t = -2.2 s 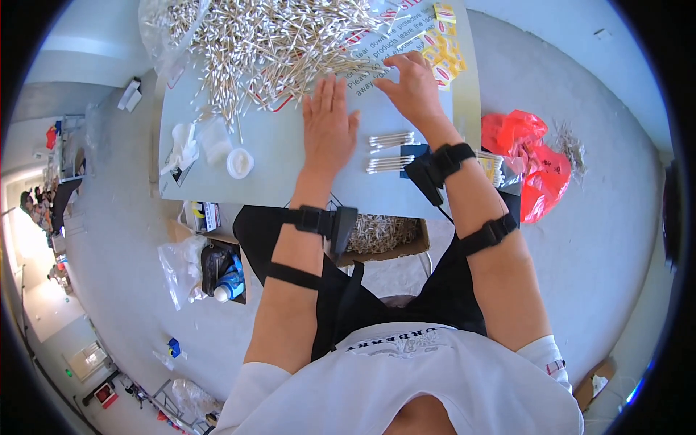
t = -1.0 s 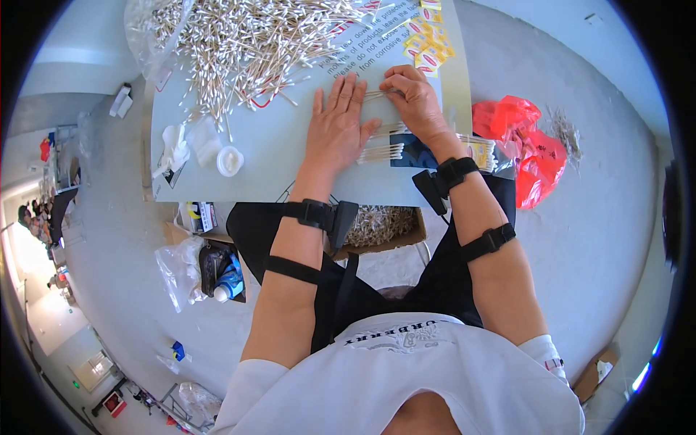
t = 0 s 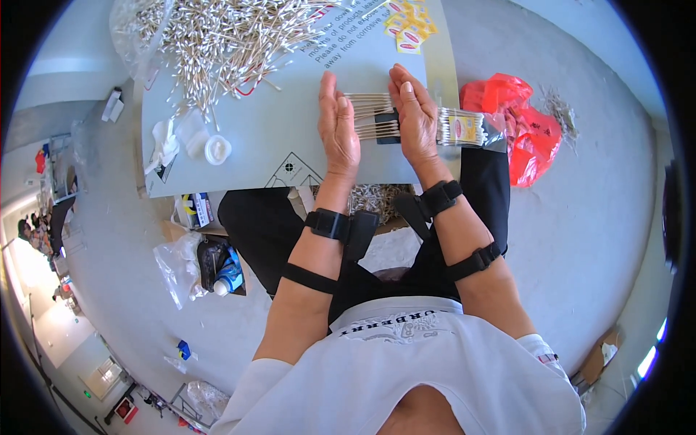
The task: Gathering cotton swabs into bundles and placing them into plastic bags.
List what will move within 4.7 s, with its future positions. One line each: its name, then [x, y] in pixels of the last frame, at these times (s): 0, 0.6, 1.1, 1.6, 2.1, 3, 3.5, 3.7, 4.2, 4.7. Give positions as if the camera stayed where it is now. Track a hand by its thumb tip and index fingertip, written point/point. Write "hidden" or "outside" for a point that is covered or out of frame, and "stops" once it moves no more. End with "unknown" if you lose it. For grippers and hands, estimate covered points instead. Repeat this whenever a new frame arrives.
bundle of cotton swabs: [372, 120] [381, 123] [378, 121] [384, 124] [386, 122] [413, 125] [429, 124] stops
left hand: [352, 98]/[333, 73] [374, 113]/[348, 78] [355, 96]/[351, 76] [390, 141]/[368, 95] [389, 151]/[376, 106] [416, 151]/[409, 103] [436, 156]/[432, 109] [440, 147]/[431, 104] [420, 102]/[414, 82] [417, 100]/[413, 81]
right hand: [407, 83]/[396, 68] [416, 96]/[407, 79] [413, 83]/[403, 69] [399, 137]/[391, 100] [397, 140]/[393, 114] [461, 124]/[463, 104] [458, 125]/[460, 104] [460, 125]/[463, 104] [473, 105]/[456, 108] [478, 106]/[457, 104]

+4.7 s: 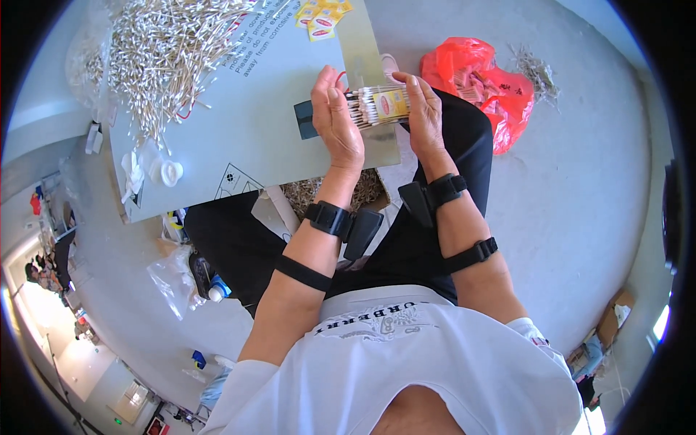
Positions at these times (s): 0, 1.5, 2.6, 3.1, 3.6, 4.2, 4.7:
bundle of cotton swabs: [361, 108] hidden hidden hidden [401, 100] hidden hidden
small clear swab bag with yellow label: [393, 103] [422, 75] [435, 70] [428, 89] [413, 96] [471, 86] [361, 155]
left hand: [327, 87]/[332, 67] [406, 88]/[370, 67] [395, 62]/[387, 61] [397, 88]/[405, 97] [341, 81]/[362, 86] [364, 97]/[367, 93] [341, 166]/[348, 158]
right hand: [414, 77]/[394, 79] [435, 64]/[408, 67] [413, 73]/[406, 70] [412, 94]/[408, 87] [420, 79]/[411, 77] [475, 70]/[475, 72] [349, 115]/[345, 133]

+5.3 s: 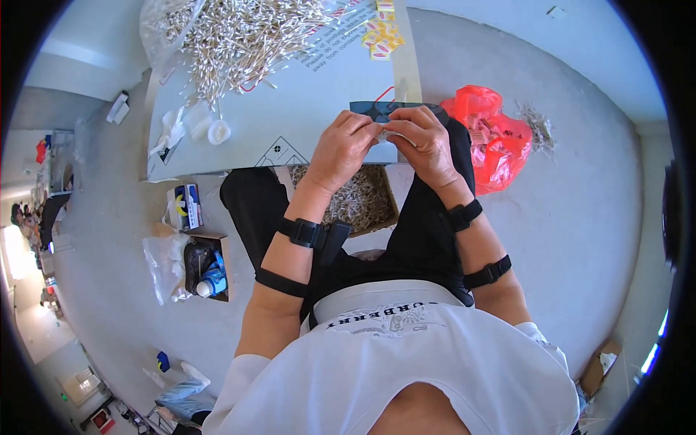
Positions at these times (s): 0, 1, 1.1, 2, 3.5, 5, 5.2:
small clear swab bag with yellow label: [383, 130] [383, 125] [383, 125] [381, 130] [360, 133] [361, 138] [361, 139]
left hand: [373, 141]/[378, 129] [371, 141]/[377, 129] [371, 141]/[378, 128] [369, 150]/[382, 127] [353, 140]/[355, 133] [353, 134]/[353, 123] [353, 133]/[353, 124]
right hand: [394, 140]/[389, 125] [396, 136]/[393, 131] [396, 136]/[393, 131] [388, 136]/[385, 123] [370, 140]/[372, 132] [372, 133]/[380, 132] [374, 133]/[382, 132]

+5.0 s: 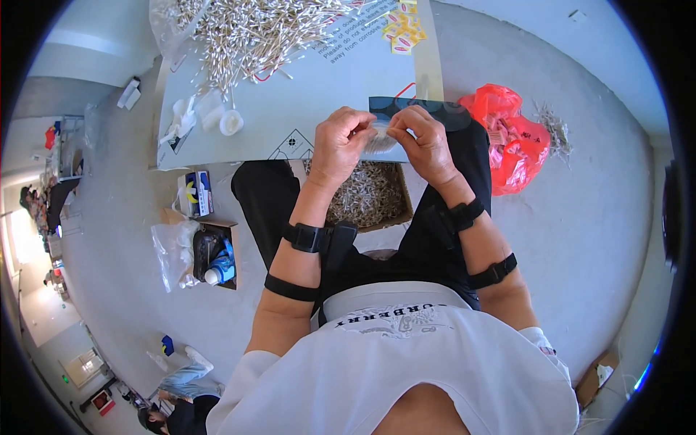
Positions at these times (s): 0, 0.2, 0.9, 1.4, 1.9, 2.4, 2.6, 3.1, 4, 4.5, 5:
right hand: [392, 131]/[400, 130] [393, 131]/[402, 130] [387, 130]/[392, 123] [389, 127]/[392, 124] [412, 126]/[413, 122] [387, 130]/[387, 119] [386, 129]/[386, 120] [387, 135]/[388, 124] [395, 131]/[389, 125] [388, 139]/[386, 124] [388, 137]/[388, 123]

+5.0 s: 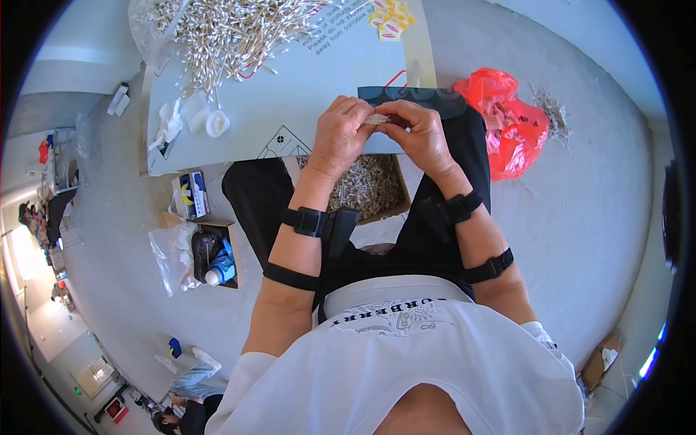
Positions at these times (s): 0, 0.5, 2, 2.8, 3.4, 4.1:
small clear swab bag with yellow label: [375, 120] [376, 115] [378, 160] [385, 165] [375, 166] [394, 161]
left hand: [374, 129]/[374, 109] [369, 119]/[368, 112] [404, 183]/[390, 150] [402, 194]/[394, 152] [405, 189]/[396, 144] [380, 186]/[404, 156]
right hand: [380, 128]/[378, 113] [381, 116]/[384, 113] [381, 168]/[376, 141] [384, 169]/[380, 140] [379, 170]/[375, 147] [403, 133]/[391, 122]

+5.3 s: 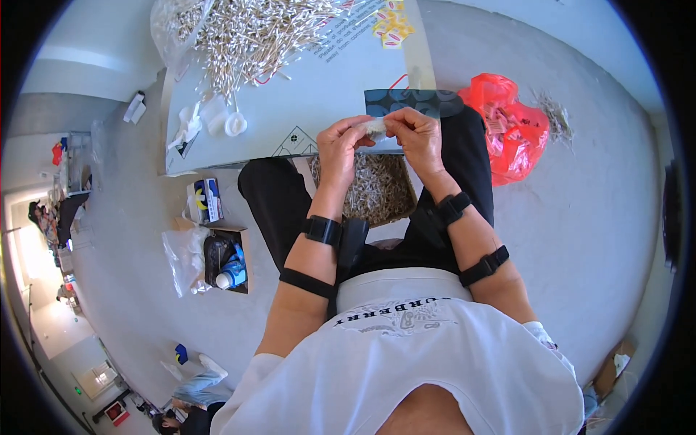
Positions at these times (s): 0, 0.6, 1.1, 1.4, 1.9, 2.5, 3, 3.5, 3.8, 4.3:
small clear swab bag with yellow label: [375, 129] [378, 129] [392, 126] [387, 127] [378, 130] [372, 139] [368, 147] [406, 184] [420, 183] [514, 134]
left hand: [362, 125]/[370, 117] [386, 131]/[382, 122] [387, 130]/[383, 123] [397, 131]/[389, 128] [357, 141]/[348, 132] [357, 147]/[348, 143] [355, 156]/[349, 147] [397, 176]/[390, 174] [394, 170]/[393, 169] [379, 161]/[379, 160]
right hand: [385, 122]/[383, 123] [394, 125]/[392, 123] [397, 123]/[400, 123] [404, 119]/[402, 120] [395, 115]/[398, 116] [362, 134]/[358, 129] [448, 132]/[447, 129] [414, 166]/[417, 165] [433, 167]/[439, 163] [520, 139]/[523, 135]

